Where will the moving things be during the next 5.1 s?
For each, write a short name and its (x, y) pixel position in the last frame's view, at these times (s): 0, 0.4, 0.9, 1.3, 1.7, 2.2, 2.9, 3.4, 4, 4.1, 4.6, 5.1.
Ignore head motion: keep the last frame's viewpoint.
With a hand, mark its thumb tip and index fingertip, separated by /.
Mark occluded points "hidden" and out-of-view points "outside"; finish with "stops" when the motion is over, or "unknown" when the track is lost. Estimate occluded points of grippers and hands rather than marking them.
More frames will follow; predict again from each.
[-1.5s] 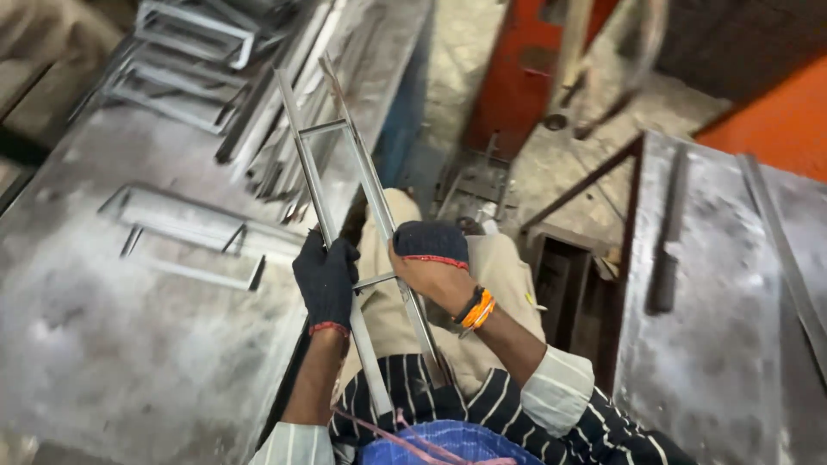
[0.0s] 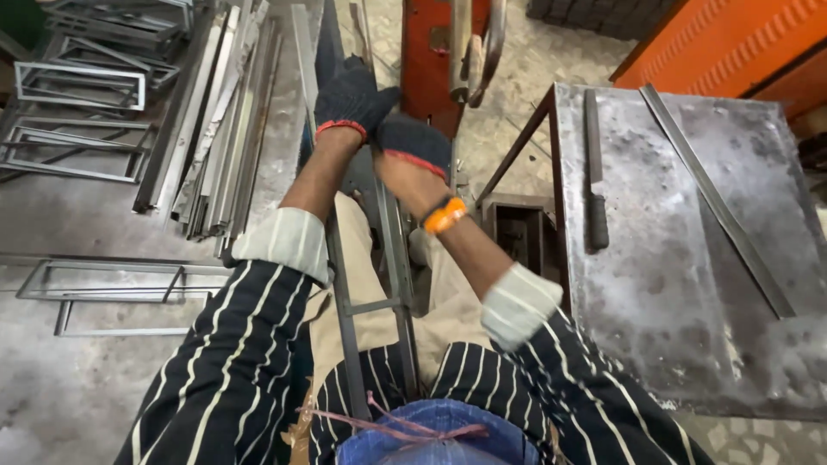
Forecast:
ladder-shaped metal frame: (360, 217) (357, 223) (363, 221) (363, 221) (347, 226) (361, 220) (359, 219) (359, 220) (370, 198) (370, 196) (381, 196) (377, 198)
flat metal file with dark handle: (594, 171) (594, 171) (594, 171) (594, 171) (594, 171) (594, 171) (606, 146) (528, 240) (509, 131) (521, 96) (533, 96) (523, 99)
left hand: (396, 91)/(361, 74) (367, 99)/(355, 96) (376, 99)/(364, 92) (389, 105)/(368, 86) (388, 111)/(355, 114) (374, 126)/(355, 128) (395, 102)/(371, 117) (386, 87)/(375, 104) (406, 43)/(389, 85) (411, 41)/(398, 73) (424, 49)/(402, 88) (418, 51)/(399, 91)
right hand: (382, 148)/(388, 146) (372, 147)/(375, 147) (387, 152)/(389, 153) (376, 145)/(383, 146) (351, 176)/(351, 192) (368, 175)/(371, 184) (580, 194)/(601, 196) (514, 326)/(512, 313) (518, 189)/(529, 191) (530, 161)/(538, 168) (543, 161)/(562, 156) (533, 161)/(559, 159)

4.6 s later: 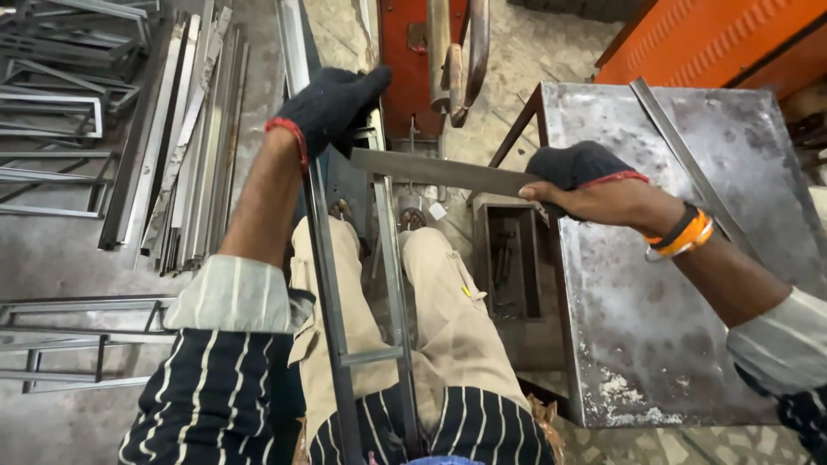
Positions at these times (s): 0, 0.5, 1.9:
flat metal file with dark handle: (495, 181) (487, 181) (524, 149)
left hand: (385, 72)/(366, 114) (379, 75)/(363, 116) (373, 57)/(359, 89)
right hand: (525, 192)/(546, 183) (514, 191)/(543, 186) (532, 159)/(549, 150)

